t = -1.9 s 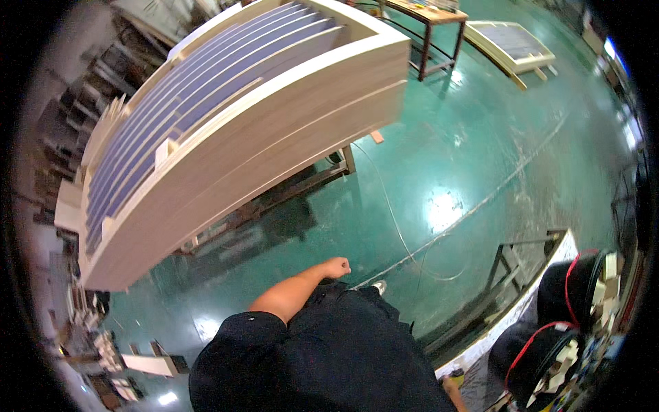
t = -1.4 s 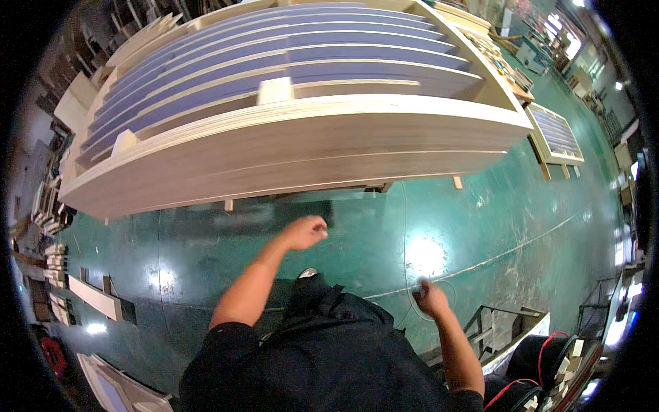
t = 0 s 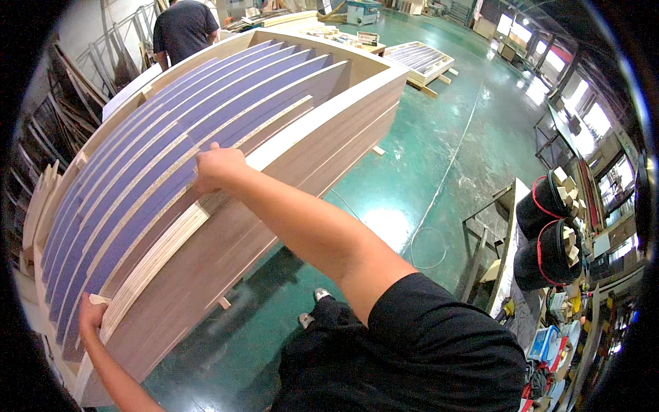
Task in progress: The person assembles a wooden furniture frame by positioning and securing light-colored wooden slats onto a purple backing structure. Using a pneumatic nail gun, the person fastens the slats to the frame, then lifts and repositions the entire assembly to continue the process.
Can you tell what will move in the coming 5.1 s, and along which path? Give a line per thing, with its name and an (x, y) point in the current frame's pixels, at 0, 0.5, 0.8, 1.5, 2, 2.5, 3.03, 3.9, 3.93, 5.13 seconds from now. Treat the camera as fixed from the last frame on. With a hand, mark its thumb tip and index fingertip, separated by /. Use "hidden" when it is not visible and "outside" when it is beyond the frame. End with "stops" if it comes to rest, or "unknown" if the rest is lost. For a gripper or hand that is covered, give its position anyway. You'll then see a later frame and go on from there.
left hand: (101, 308)/(85, 292) (101, 303)/(85, 288) (98, 298)/(80, 288) (88, 288)/(85, 288) (86, 279)/(86, 279) (81, 277)/(78, 273) (86, 294)/(84, 293) (96, 305)/(92, 304) (96, 307)/(92, 305) (98, 303)/(93, 299)
right hand: (203, 185)/(204, 165) (204, 181)/(203, 158) (198, 176)/(205, 152) outside outside outside/(197, 403) (189, 191)/(187, 169) (202, 199)/(194, 181) (200, 200)/(192, 182) (195, 190)/(190, 169)

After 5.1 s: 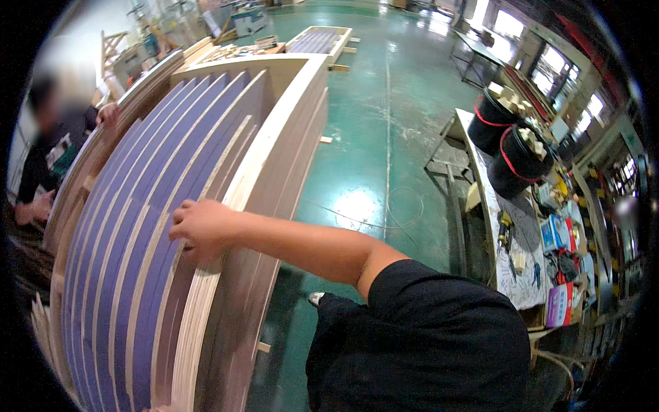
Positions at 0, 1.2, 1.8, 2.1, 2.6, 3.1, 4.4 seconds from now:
long purple-faced chipboard slat: hidden hidden (78, 190) (78, 190) (109, 250) (113, 315) (147, 342)
left hand: outside/(150, 411) (160, 410)/(149, 408) (160, 409)/(149, 407) (162, 409)/(150, 408) (162, 407)/(149, 407) (152, 410)/outside (158, 394)/(145, 389)
right hand: (191, 255)/(175, 236) (189, 228)/(179, 218) (191, 230)/(180, 217) (151, 213)/(112, 186) (157, 191)/(151, 180) (148, 236)/(137, 228) (173, 272)/(162, 266)

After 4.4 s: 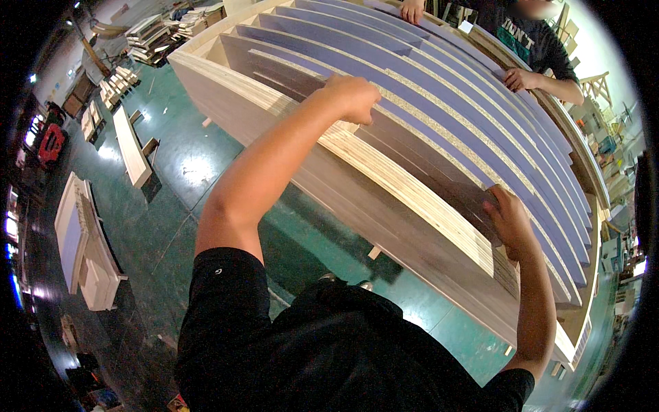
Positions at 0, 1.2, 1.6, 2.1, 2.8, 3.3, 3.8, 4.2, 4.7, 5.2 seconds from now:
long purple-faced chipboard slat: (432, 146) (500, 191) (492, 188) (468, 178) (469, 187) (458, 179) (452, 168) stops
long purple-faced chipboard slat: hidden hidden (561, 98) (561, 98) (561, 98) (561, 98) (561, 98) (561, 98) (481, 126) (464, 148)
left hand: (365, 122)/(369, 106) (363, 118)/(367, 106) (360, 118)/(364, 106) (364, 123)/(369, 110) (362, 122)/(367, 111) (362, 124)/(367, 114) (373, 131)/(377, 118) (472, 97)/(487, 77) (457, 102)/(462, 89) (437, 119)/(446, 106)
right hand: (488, 207)/(492, 194) (473, 199)/(475, 178) (483, 216)/(490, 207) (490, 220)/(499, 215) (491, 221)/(499, 216) (492, 223)/(500, 215) (504, 219)/(515, 206) (524, 142)/(534, 118) (515, 162)/(520, 149) (500, 180)/(506, 166)

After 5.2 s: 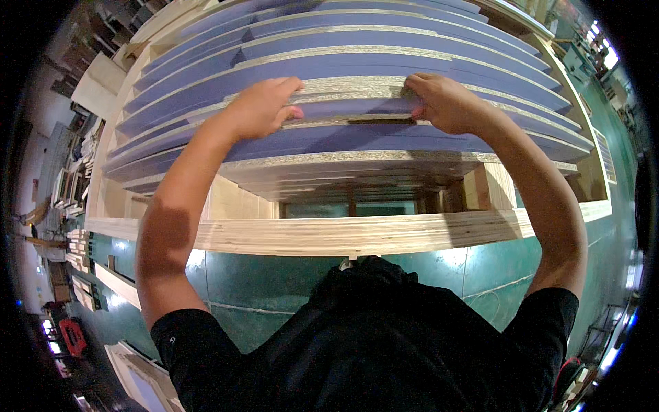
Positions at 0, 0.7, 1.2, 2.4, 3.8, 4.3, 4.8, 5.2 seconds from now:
long purple-faced chipboard slat: (355, 104) (342, 107) (339, 103) (348, 100) (387, 107) (382, 112) stops
long purple-faced chipboard slat: hidden outside outside outside outside outside outside (378, 75)
left hand: (299, 111)/(299, 87) (309, 124)/(307, 98) (295, 125)/(295, 96) (263, 133)/(271, 101) (275, 136)/(275, 110) (280, 133)/(283, 109) (291, 128)/(286, 108) (317, 92)/(314, 68)
right hand: (416, 112)/(413, 90) (417, 121)/(415, 89) (396, 123)/(412, 96) (390, 129)/(399, 101) (509, 128)/(508, 115) (518, 127)/(513, 113) (523, 104)/(508, 74) (509, 102)/(499, 80)

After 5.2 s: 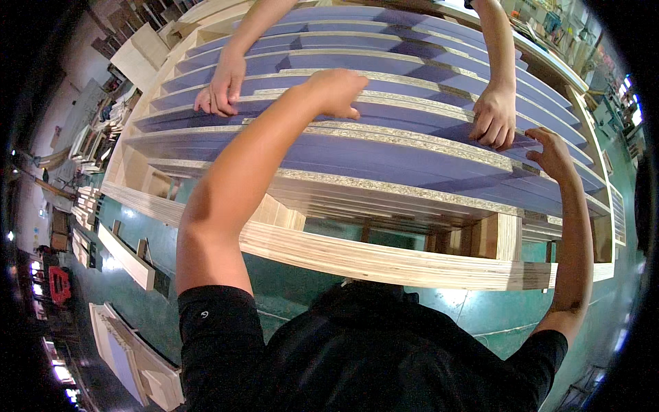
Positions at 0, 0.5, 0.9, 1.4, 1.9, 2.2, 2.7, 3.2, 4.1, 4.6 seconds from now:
long purple-faced chipboard slat: (417, 108) (402, 105) (432, 110) (431, 108) (423, 107) (429, 108) (441, 111) (539, 154) hidden hidden
left hand: (358, 114)/(359, 91) (358, 119)/(362, 100) (356, 110)/(371, 90) (340, 113)/(349, 90) (350, 116)/(355, 92) (353, 115)/(353, 92) (350, 113)/(352, 92) (325, 97)/(334, 79) (434, 354)/(439, 348) (380, 322)/(377, 319)
right hand: (535, 157)/(530, 134) (535, 154)/(536, 136) (526, 154)/(527, 128) (495, 136)/(502, 130) (501, 133)/(511, 132) (499, 135)/(510, 130) (504, 135)/(508, 127) (463, 322)/(471, 309) unknown

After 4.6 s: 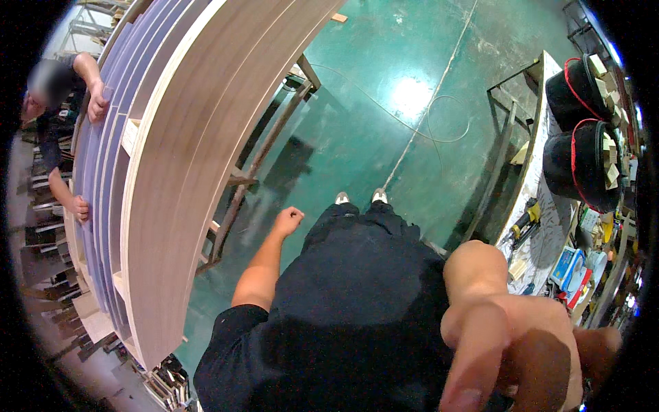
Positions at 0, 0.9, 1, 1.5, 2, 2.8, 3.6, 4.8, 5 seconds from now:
yellow pneumatic nail gun: (528, 217) (528, 217) (528, 217) (528, 217) (528, 217) (533, 200) (210, 182) (96, 269) (97, 273)
left hand: (302, 214)/(300, 215) (304, 218)/(304, 219) (306, 213)/(305, 215) (323, 202)/(321, 204) (381, 193)/(378, 195) (339, 235)/(336, 236) (123, 302)/(118, 301) (146, 310)/(125, 280) (144, 311)/(124, 282)
right hand: (580, 366)/(544, 400) outside outside outside (556, 333)/(565, 327) (520, 200)/(518, 203) (217, 199)/(214, 173) (102, 273)/(103, 262) (103, 276)/(104, 266)

